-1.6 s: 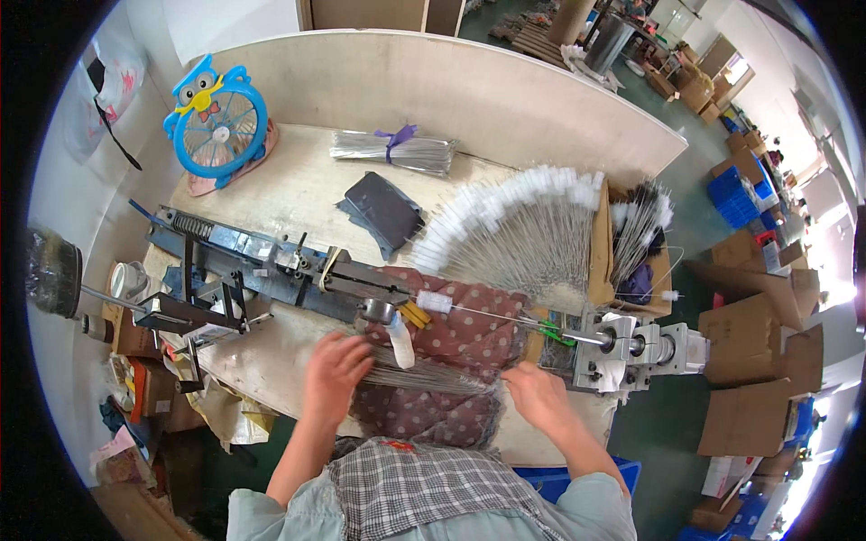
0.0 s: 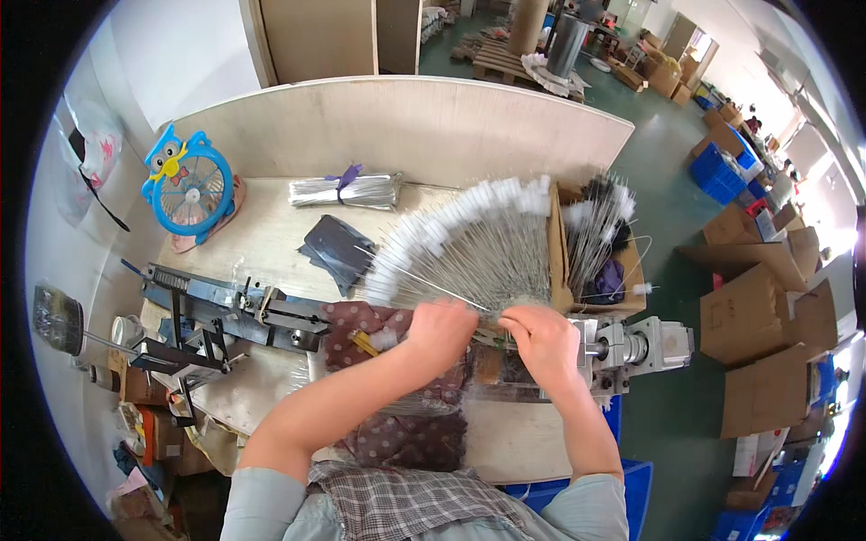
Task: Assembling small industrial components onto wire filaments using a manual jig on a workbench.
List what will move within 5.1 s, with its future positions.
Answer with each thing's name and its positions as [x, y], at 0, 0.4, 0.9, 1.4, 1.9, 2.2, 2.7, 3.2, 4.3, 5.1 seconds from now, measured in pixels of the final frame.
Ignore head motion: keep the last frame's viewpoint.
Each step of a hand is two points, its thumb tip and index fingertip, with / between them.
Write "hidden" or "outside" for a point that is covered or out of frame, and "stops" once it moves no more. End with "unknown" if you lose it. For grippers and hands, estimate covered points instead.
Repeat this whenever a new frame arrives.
yellow bristle clamp tool: [364, 344] [364, 344] [364, 344] [364, 344] [359, 342] [375, 362] [373, 372] [410, 331] [366, 335] [355, 328]
white jig lever handle: [317, 365] [317, 365] [292, 368] [338, 372] [328, 363] [331, 370] [331, 370] [331, 370] hidden hidden
thin metal wire: [430, 283] [452, 331] [402, 332] [417, 335] [407, 332] [407, 332] [407, 332] [407, 332] hidden hidden
tuft of white bristles: hidden hidden hidden hidden hidden hidden [238, 368] [390, 329] [359, 327] [346, 327]
left hand: [460, 335]/[460, 327] [415, 375]/[420, 362] [331, 361]/[348, 370] [356, 357]/[342, 376] [359, 367]/[352, 365] [282, 358]/[286, 358] [235, 369]/[243, 372] [384, 342]/[397, 347] [342, 329]/[374, 338] [345, 334]/[355, 329]
right hand: [506, 322]/[509, 316] [492, 332]/[494, 325] [363, 337]/[367, 330] [349, 333]/[353, 326] [374, 353]/[373, 340] [377, 369]/[383, 357] [392, 370]/[385, 358] [426, 334]/[427, 320] [373, 325]/[375, 318] [369, 342]/[360, 325]

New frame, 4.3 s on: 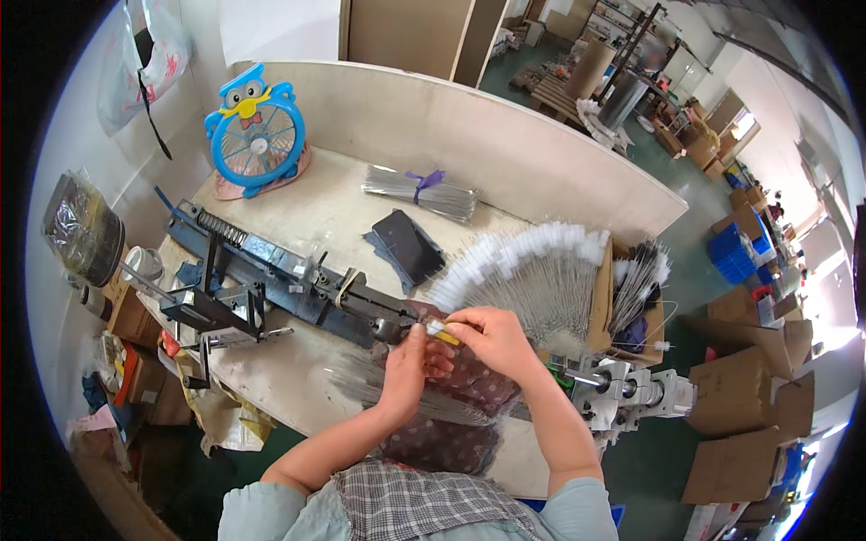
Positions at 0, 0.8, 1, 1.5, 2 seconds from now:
left hand: [418, 326]/[442, 341] [419, 331]/[428, 329] stops
right hand: [452, 329]/[452, 323] [444, 344]/[443, 327] [454, 346]/[454, 327] [452, 347]/[452, 328] [446, 342]/[451, 319]

